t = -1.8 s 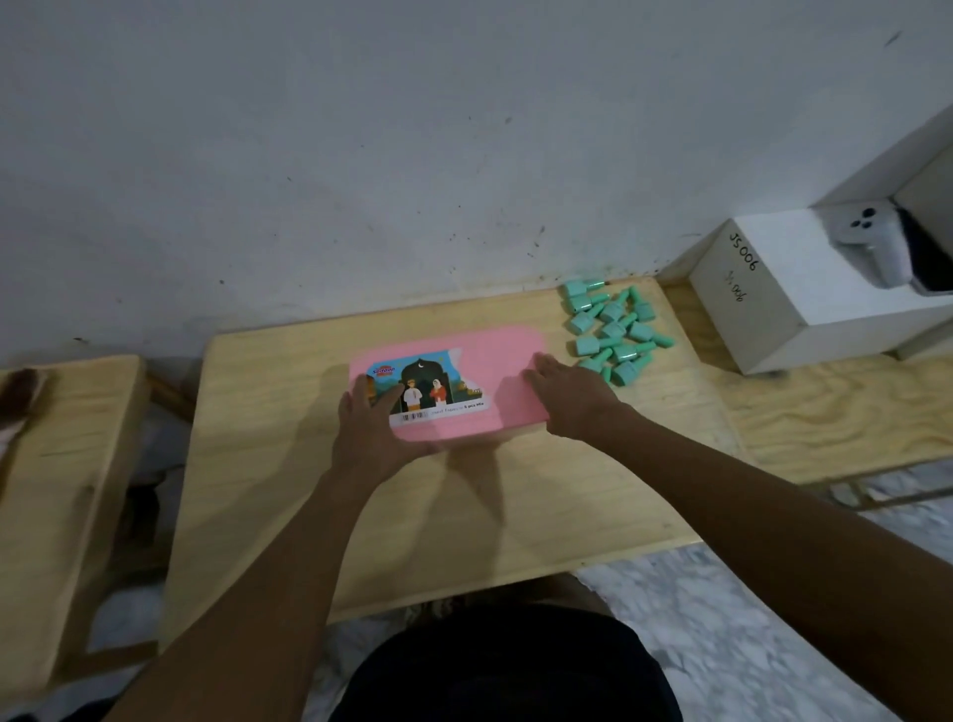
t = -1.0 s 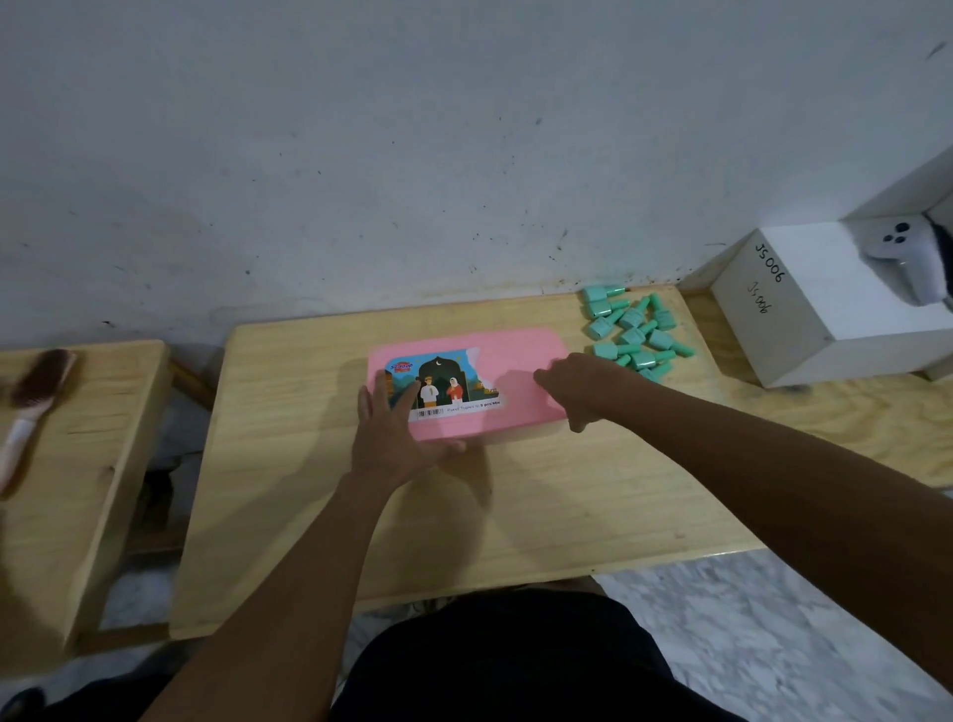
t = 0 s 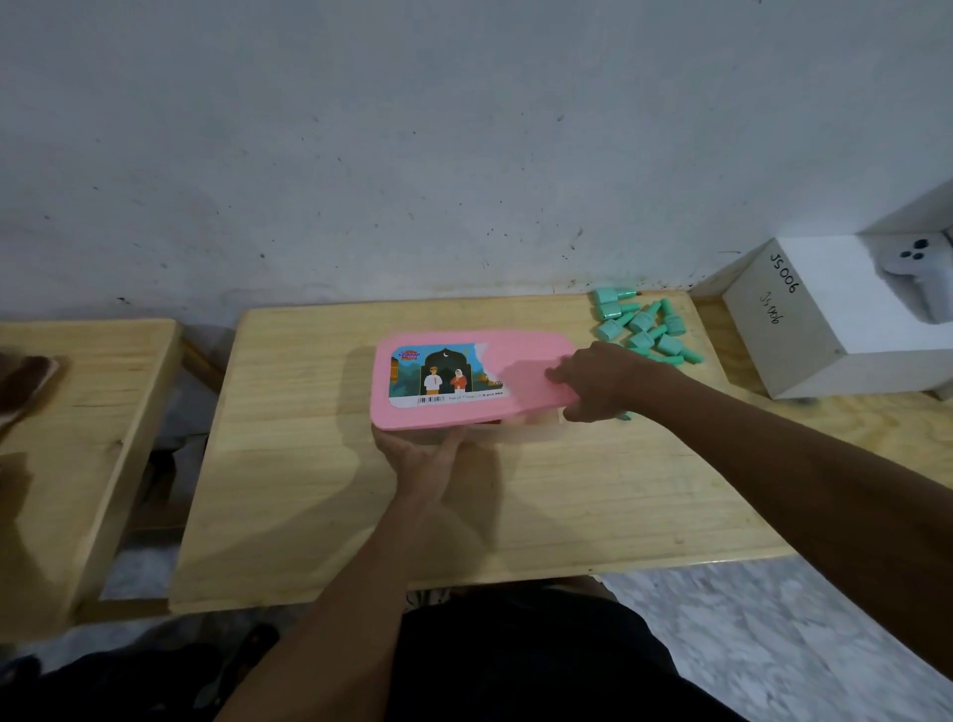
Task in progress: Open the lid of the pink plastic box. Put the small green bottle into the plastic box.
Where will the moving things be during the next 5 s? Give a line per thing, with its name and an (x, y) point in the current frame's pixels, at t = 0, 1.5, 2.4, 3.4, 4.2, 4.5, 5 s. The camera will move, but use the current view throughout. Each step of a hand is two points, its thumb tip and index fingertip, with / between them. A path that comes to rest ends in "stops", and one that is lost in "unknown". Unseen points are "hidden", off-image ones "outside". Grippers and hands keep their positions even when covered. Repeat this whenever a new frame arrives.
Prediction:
pink plastic lid: (475, 378) (310, 393) (328, 434) stops
small green bottle: (615, 365) (615, 365) (615, 365) (615, 365) (628, 369) (626, 368) (634, 370)
small green bottle: (625, 400) (625, 400) (625, 400) (625, 400) (625, 400) (624, 403) (666, 403)
left hand: (473, 426)/(386, 410) (271, 417)/(263, 415) (349, 420)/(332, 419) (381, 383)/(378, 375) (622, 381)/(619, 368) (625, 372)/(618, 365) (640, 357)/(639, 348)
right hand: (557, 408)/(549, 377) (426, 445)/(423, 426) (440, 429)/(435, 420) (588, 390)/(591, 373) (645, 400)/(636, 409) (623, 383)/(633, 402) (665, 395)/(667, 404)

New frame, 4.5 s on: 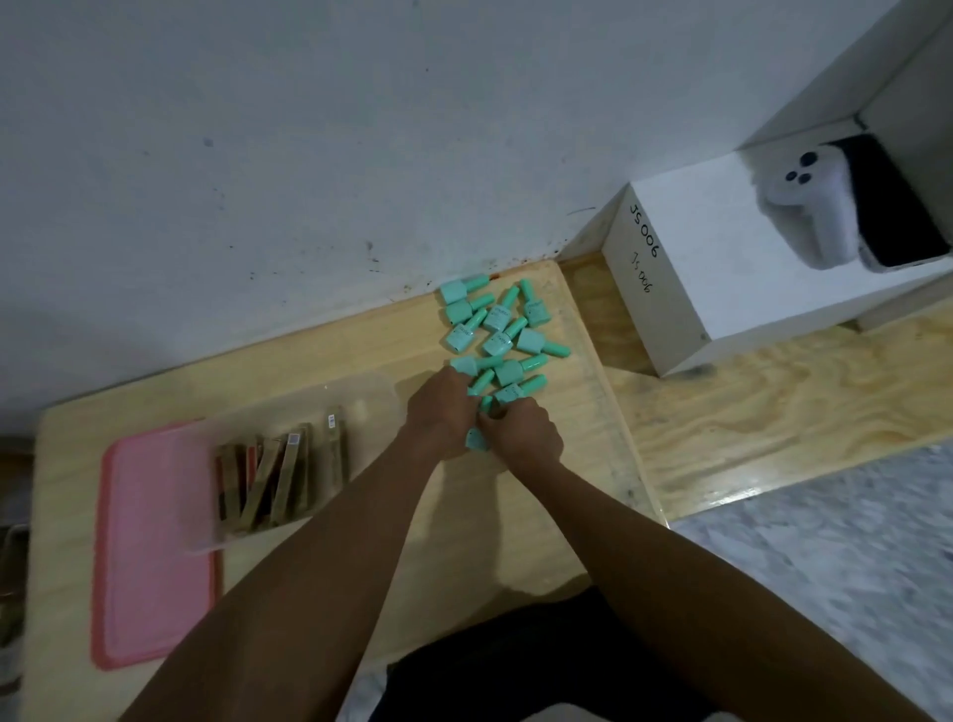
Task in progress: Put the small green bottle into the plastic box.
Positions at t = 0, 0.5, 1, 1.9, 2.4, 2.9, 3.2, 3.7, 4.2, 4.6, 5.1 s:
small green bottle: (476, 387) (468, 404) (344, 415) (331, 397) (341, 398) (347, 398) stops
small green bottle: (478, 432) (513, 433) (415, 420) (373, 388) (372, 397) (369, 401) (369, 398) (377, 391) stops
small green bottle: (515, 393) (515, 393) (515, 393) (515, 393) (515, 393) (515, 393) (515, 393) (515, 393) (515, 393) (522, 396) (565, 392)
left hand: (475, 393)/(474, 380) (475, 385)/(477, 370) (330, 393)/(346, 405) (341, 397)/(340, 401) (352, 401)/(350, 400) (349, 408)/(354, 397) (349, 406)/(353, 394) (350, 405)/(351, 393) (436, 397)/(432, 392) (516, 361)/(515, 349) (535, 360)/(526, 351)
right hand: (475, 408)/(497, 419) (513, 422)/(521, 429) (426, 410)/(432, 414) (370, 387)/(396, 385) (365, 388)/(395, 375) (365, 377)/(391, 367) (364, 379)/(394, 371) (370, 388)/(405, 376) (556, 412)/(557, 413) (524, 372)/(539, 397) (576, 373)/(577, 387)

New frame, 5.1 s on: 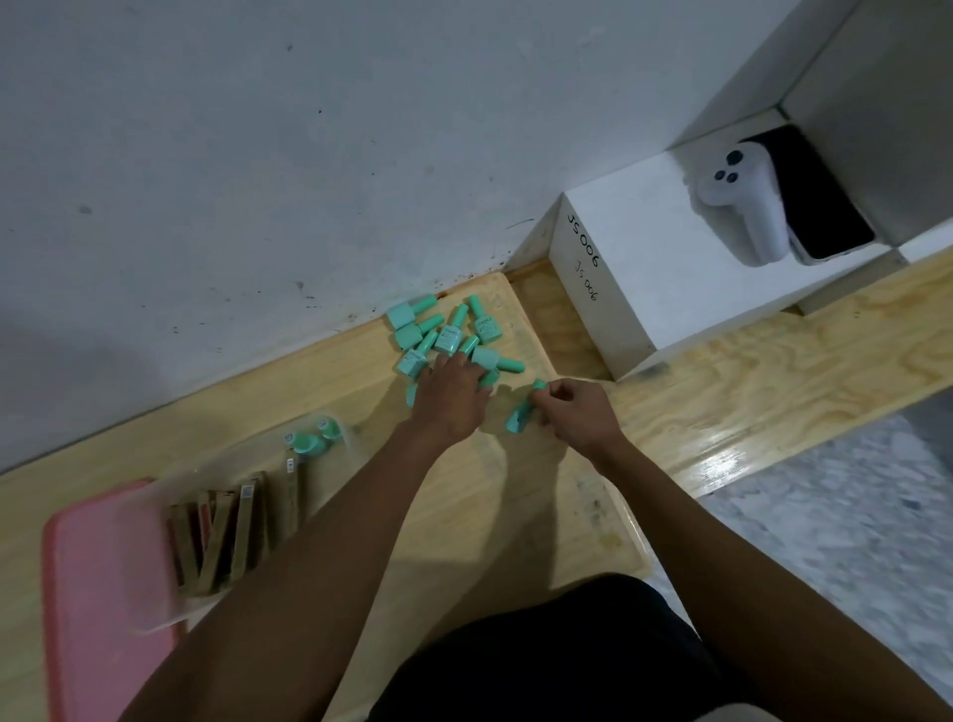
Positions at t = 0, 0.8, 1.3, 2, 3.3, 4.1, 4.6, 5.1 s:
small green bottle: (415, 392) (284, 481) (298, 470) (304, 454) hidden (302, 460) stops
small green bottle: (523, 411) (338, 464) (328, 459) (326, 451) hidden (331, 443) stops
small green bottle: (466, 348) (466, 348) (466, 348) (466, 348) (466, 348) (464, 354) (445, 360) (296, 454)
small green bottle: (491, 359) (491, 359) (491, 359) (491, 359) (491, 359) (494, 359) (492, 367) (353, 458)
left hand: (490, 380)/(481, 370) (265, 469)/(258, 456) (302, 483)/(294, 465) (304, 464)/(299, 444) (358, 441)/(350, 439) (470, 352)/(458, 338) (446, 346)/(437, 339) (280, 454)/(275, 447)
right hand: (531, 391)/(534, 404) (356, 443)/(362, 431) (339, 463)/(348, 443) (335, 453)/(345, 431) (497, 420)/(498, 405) (506, 372)/(508, 355) (518, 352)/(506, 373) (376, 436)/(376, 444)

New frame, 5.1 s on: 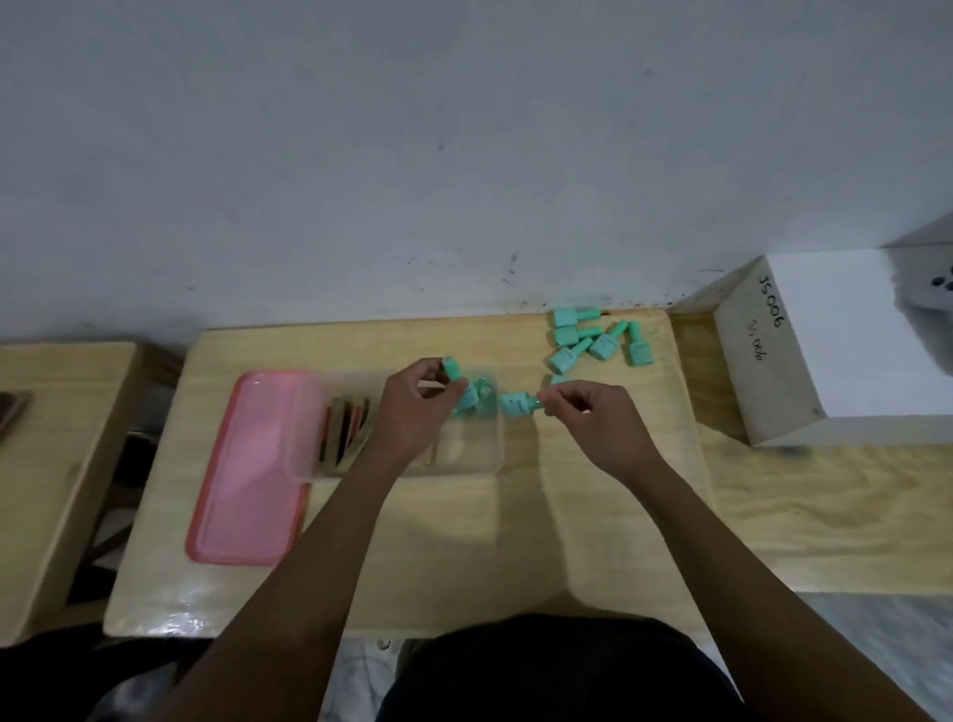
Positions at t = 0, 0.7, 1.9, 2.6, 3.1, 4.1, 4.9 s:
small green bottle: (462, 389) (446, 420) (454, 417) hidden hidden hidden hidden
small green bottle: (520, 403) (475, 408) (477, 416) hidden hidden hidden hidden
small green bottle: (566, 357) (566, 357) (566, 357) (566, 357) (572, 351) (553, 362) (422, 410)
small green bottle: (560, 383) (560, 383) (560, 383) (560, 383) (575, 390) (640, 355) (486, 430)
left hand: (463, 379)/(458, 373) (456, 427)/(453, 412) (459, 422)/(455, 399) (482, 404)/(464, 395) (579, 350)/(573, 339) (566, 341)/(577, 349) (423, 390)/(409, 392)
right hand: (544, 393)/(540, 401) (491, 424)/(503, 431) (482, 406)/(495, 399) (598, 412)/(604, 400) (591, 400)/(591, 386) (678, 350)/(658, 371) (503, 408)/(516, 429)

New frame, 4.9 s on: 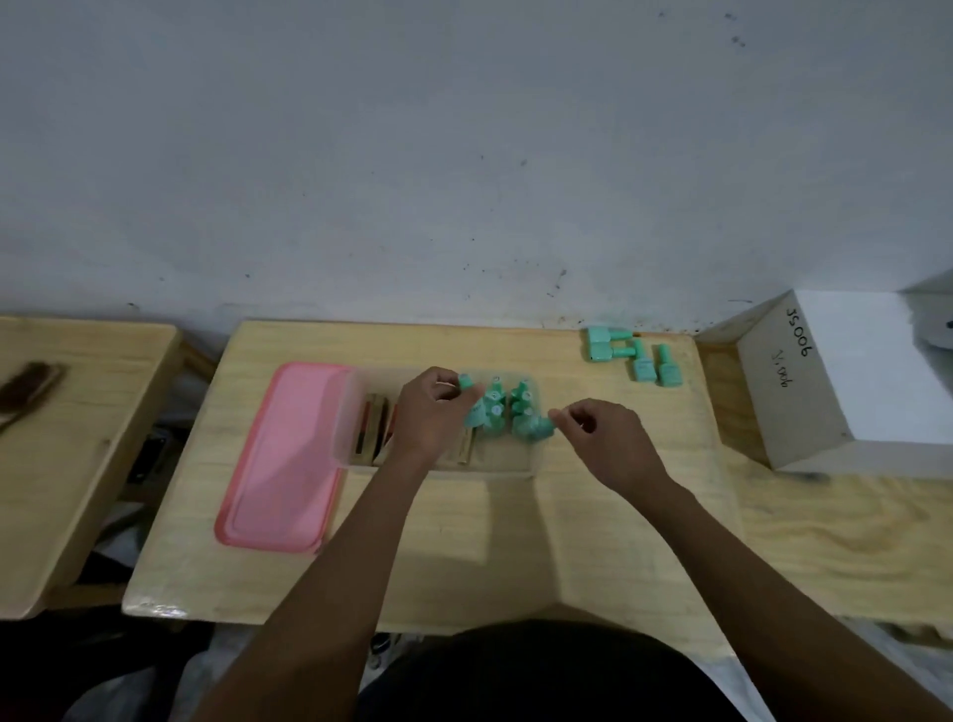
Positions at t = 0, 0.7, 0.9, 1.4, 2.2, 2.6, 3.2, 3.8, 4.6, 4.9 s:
small green bottle: (474, 405) (491, 428) (489, 425) (494, 428) stops
small green bottle: (643, 366) (643, 366) (643, 366) (643, 366) (643, 366) (643, 366) (643, 352) (639, 360) (509, 405) (491, 428)
small green bottle: (669, 371) (669, 371) (669, 371) (669, 371) (669, 371) (669, 371) (669, 371) (670, 371) (560, 442) (524, 446)
left hand: (479, 385)/(464, 386) (496, 424)/(482, 421) (500, 430)/(489, 427) (502, 435)/(498, 428) (503, 438)/(491, 426) (570, 392)/(558, 400) (658, 348)/(640, 355) (652, 363)/(643, 361) (511, 393)/(503, 380) (495, 434)/(492, 416)
right hand: (553, 408)/(564, 429) (517, 432)/(536, 430) (520, 431)/(530, 420) (529, 427)/(533, 419) (565, 433)/(570, 420) (692, 439)/(688, 435) (697, 373)/(687, 369) (666, 358)/(677, 376) (564, 429)/(572, 406) (528, 444)/(536, 431)

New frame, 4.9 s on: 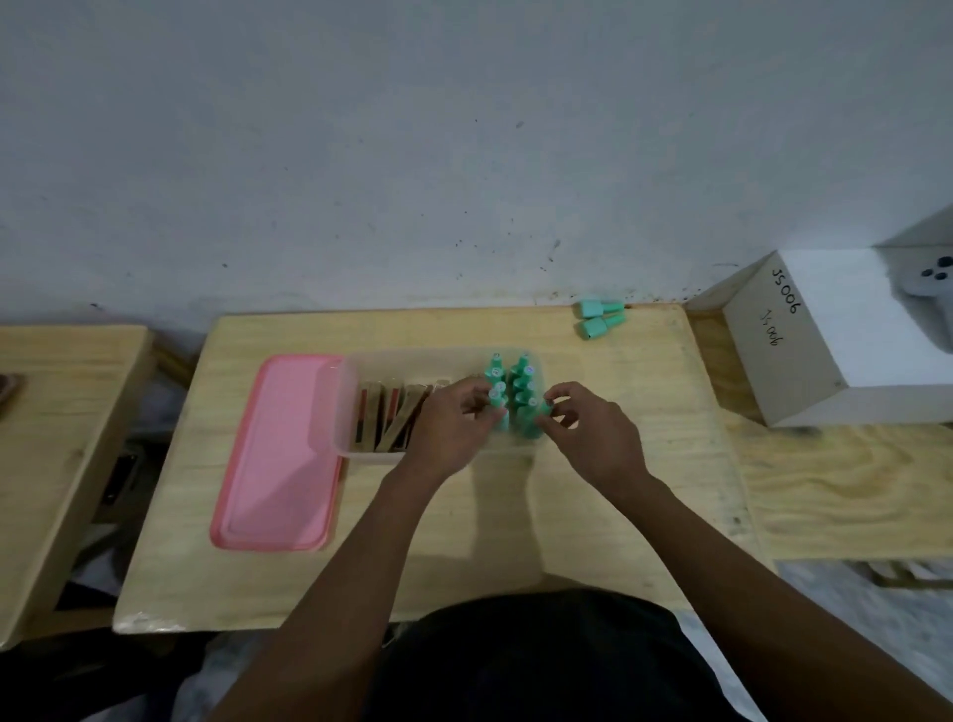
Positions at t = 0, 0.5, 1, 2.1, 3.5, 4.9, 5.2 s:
small green bottle: (499, 402) (495, 420) (502, 419) (502, 422) hidden hidden hidden
small green bottle: (596, 308) (596, 308) (596, 308) (596, 308) (606, 325) (520, 380) (507, 412)
small green bottle: (599, 326) (599, 326) (599, 326) (599, 326) (620, 344) (590, 390) (556, 419)
left hand: (504, 408)/(498, 390) (502, 429)/(500, 418) (507, 426)/(505, 415) (510, 431)/(499, 413) (595, 328)/(606, 315) (530, 372)/(522, 373) (517, 409)/(507, 400)
right hand: (537, 416)/(544, 402) (533, 418)/(535, 412) (532, 416)/(534, 407) (551, 407)/(556, 399) (638, 350)/(631, 343) (626, 382)/(612, 385) (581, 403)/(573, 407)

